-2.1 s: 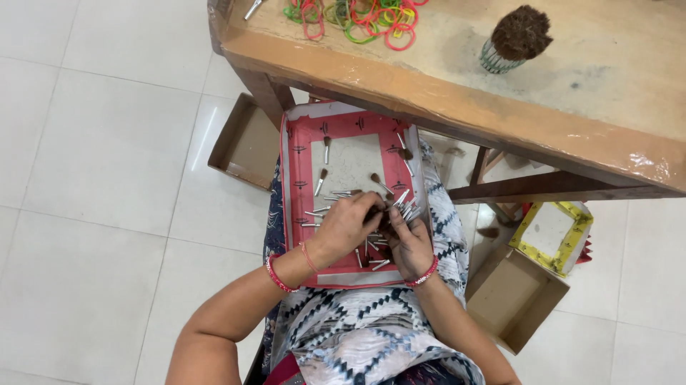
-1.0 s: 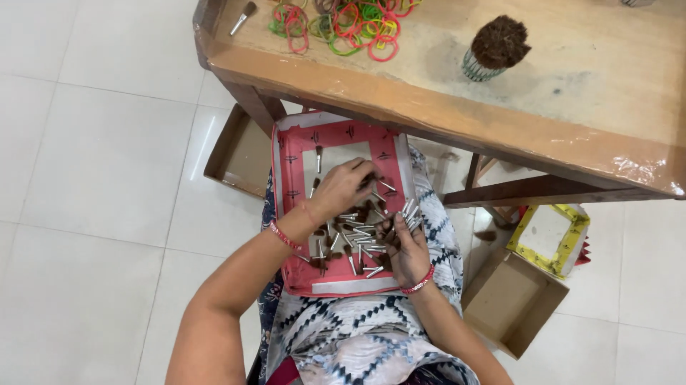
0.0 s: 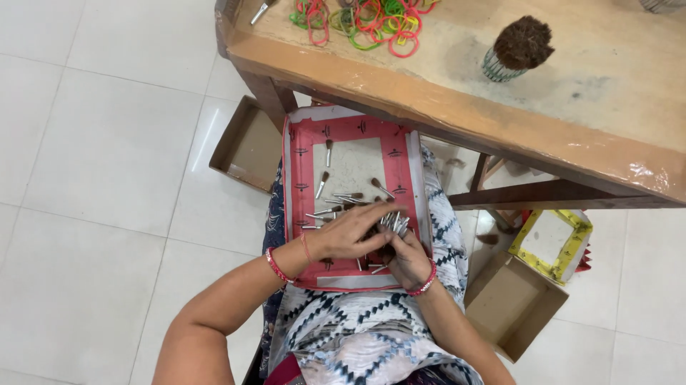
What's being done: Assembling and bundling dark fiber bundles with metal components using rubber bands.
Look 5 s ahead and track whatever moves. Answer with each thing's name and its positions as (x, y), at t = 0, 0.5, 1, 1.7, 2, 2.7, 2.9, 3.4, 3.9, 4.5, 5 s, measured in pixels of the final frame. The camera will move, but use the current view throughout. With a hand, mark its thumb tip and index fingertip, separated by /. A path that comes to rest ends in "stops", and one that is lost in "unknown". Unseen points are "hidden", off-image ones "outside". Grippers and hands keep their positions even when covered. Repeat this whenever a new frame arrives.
bunch of brush heads with metal ferrules: (392, 228) (408, 224) (405, 225) (396, 223) (411, 222) (399, 223) (391, 226) (389, 229) (395, 226) (405, 223) (394, 228)
left hand: (387, 237)/(400, 208) (388, 222)/(395, 209) (394, 226)/(397, 210) (381, 213)/(384, 200) (365, 214)/(377, 202) (375, 230)/(379, 213) (374, 208)/(386, 195) (375, 218)/(385, 198) (384, 254)/(392, 223) (390, 249)/(380, 227) (367, 225)/(369, 212)
right hand: (390, 228)/(379, 223) (400, 219)/(394, 219) (402, 213)/(396, 213) (395, 213)/(381, 212) (404, 215)/(398, 218) (395, 219)/(388, 215) (381, 227)/(375, 228) (374, 234)/(372, 232) (392, 223)/(382, 219) (409, 203)/(400, 207) (391, 214)/(385, 216)

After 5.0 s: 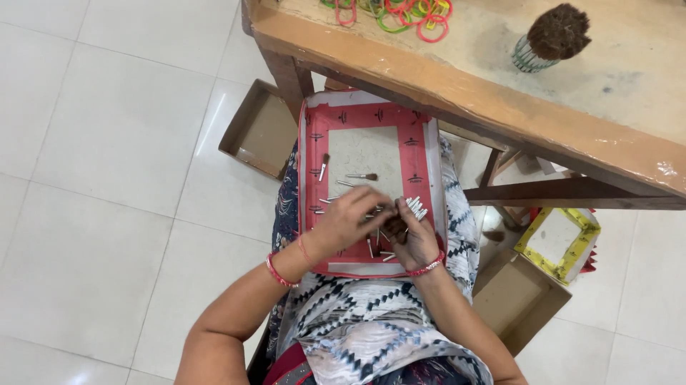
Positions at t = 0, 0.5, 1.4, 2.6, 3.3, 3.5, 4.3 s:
bunch of brush heads with metal ferrules: (405, 217) (406, 216) (428, 221) (404, 217) (409, 225) (412, 223) (396, 222)
left hand: (382, 212)/(385, 199) (386, 226)/(397, 214) (369, 220)/(369, 206) (381, 220)/(388, 208) (363, 204)/(364, 187) (346, 204)/(359, 191) (370, 244)/(381, 233)
right hand: (403, 202)/(397, 205) (406, 210)/(394, 206) (425, 212)/(417, 206) (408, 206)/(390, 206) (394, 222)/(386, 222) (401, 214)/(397, 214) (394, 214)/(381, 222)

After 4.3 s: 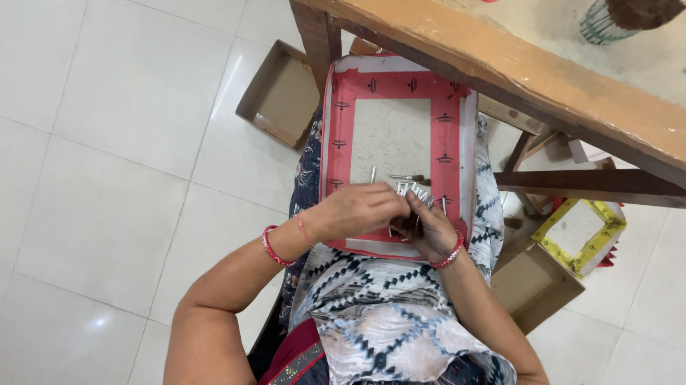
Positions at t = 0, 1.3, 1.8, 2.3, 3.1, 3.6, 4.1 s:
bunch of brush heads with metal ferrules: (413, 203) (466, 204) (469, 192) (454, 196) (447, 195) (436, 198) (415, 217)
left hand: (388, 223)/(401, 212) (408, 184)/(422, 169) (409, 225)/(421, 208) (433, 218)/(444, 208) (423, 203)/(424, 185) (417, 216)/(428, 204) (415, 235)/(441, 198)
right hand: (413, 195)/(397, 202) (458, 198)/(453, 189) (461, 188)/(454, 185) (451, 196)/(441, 186) (434, 193)/(426, 181) (438, 194)/(424, 192) (401, 212)/(399, 204)

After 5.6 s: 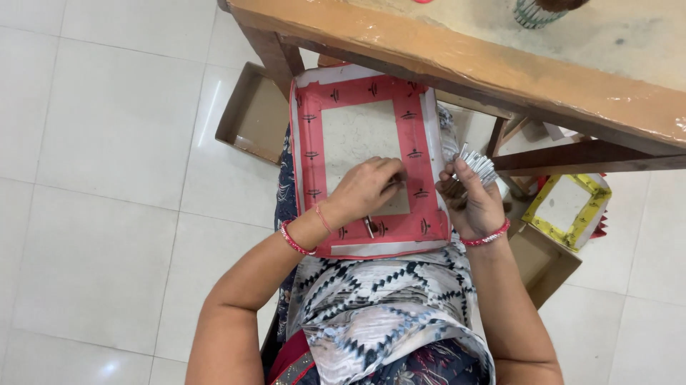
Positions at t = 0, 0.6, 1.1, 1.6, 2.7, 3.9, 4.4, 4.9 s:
bunch of brush heads with metal ferrules: (467, 175) (435, 201) (405, 196) (392, 196) (400, 202) (405, 199) (400, 192) (396, 216)
left hand: (397, 188)/(399, 173) (369, 227)/(382, 223) (336, 275)/(329, 249) (284, 252)/(277, 231) (348, 199)/(338, 190) (375, 216)/(374, 201) (385, 213)/(385, 177) (392, 239)/(409, 200)
right hand: (459, 166)/(455, 162) (425, 197)/(420, 193) (399, 196)/(393, 191) (380, 193)/(378, 189) (389, 198)/(388, 196) (396, 200)/(391, 200) (392, 192)/(387, 183) (381, 209)/(376, 196)

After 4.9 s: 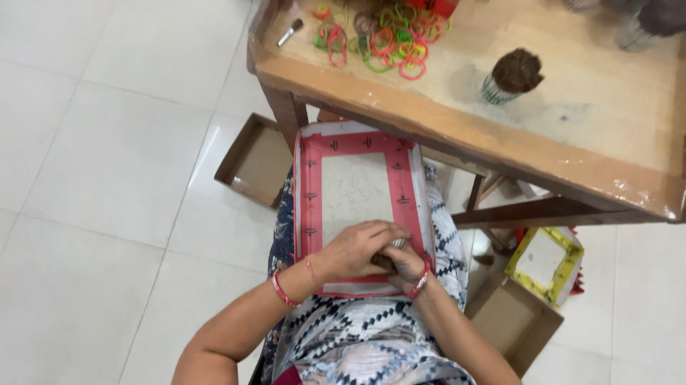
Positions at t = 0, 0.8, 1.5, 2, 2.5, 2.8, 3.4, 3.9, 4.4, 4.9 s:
bunch of brush heads with metal ferrules: (391, 250) (413, 241) (479, 152) outside outside outside (639, 130) outside outside outside
pink-red cardboard tray with white rim: (358, 205) (274, 221) (73, 81) outside outside outside outside outside outside outside
red cardboard tray with brown tape: hidden outside outside outside outside outside outside (576, 53) stops
left hand: (388, 272)/(406, 235) (208, 222)/(205, 204) (48, 157)/outside (84, 52)/(74, 32) outside outside outside outside outside (52, 77)/(74, 66)
right hand: (377, 243)/(372, 231) (401, 243)/(395, 240) (459, 152)/(463, 145) outside outside outside (631, 125)/(653, 115) outside outside outside

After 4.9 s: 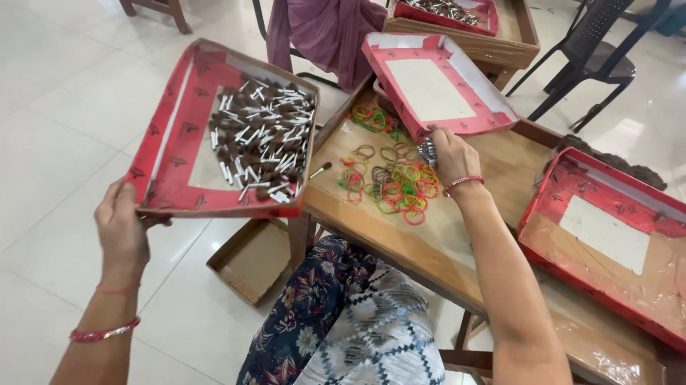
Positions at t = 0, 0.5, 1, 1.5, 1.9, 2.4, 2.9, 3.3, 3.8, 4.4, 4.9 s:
bunch of brush heads with metal ferrules: (429, 152) (430, 294) (467, 371) (400, 380) (415, 366) (387, 376) (375, 358) (375, 357) (371, 359) (370, 356) (370, 368)
pink-red cardboard tray with white rim: (433, 88) (414, 99) hidden hidden hidden hidden hidden hidden hidden hidden hidden
red cardboard tray full of brush heads: (230, 134) (232, 348) (344, 343) (355, 324) (342, 330) (343, 335) stops
left hand: (127, 184)/(145, 176) (116, 288)/(135, 283) (280, 278)/(289, 278) outside/(299, 368) outside (335, 315)/(324, 299) (341, 312)/(336, 306) (360, 366)/(355, 348) (356, 344)/(362, 330) (366, 375)/(376, 332) (357, 321)/(356, 301)
right hand: (436, 151)/(434, 138) (407, 302)/(413, 290) (445, 363)/(451, 362) (379, 377)/(388, 370) (391, 368)/(400, 360) (372, 372)/(372, 372) (364, 350)/(365, 345) (367, 347)/(366, 336) (364, 355)/(365, 344) (364, 365)/(357, 350) (359, 366)/(358, 359)

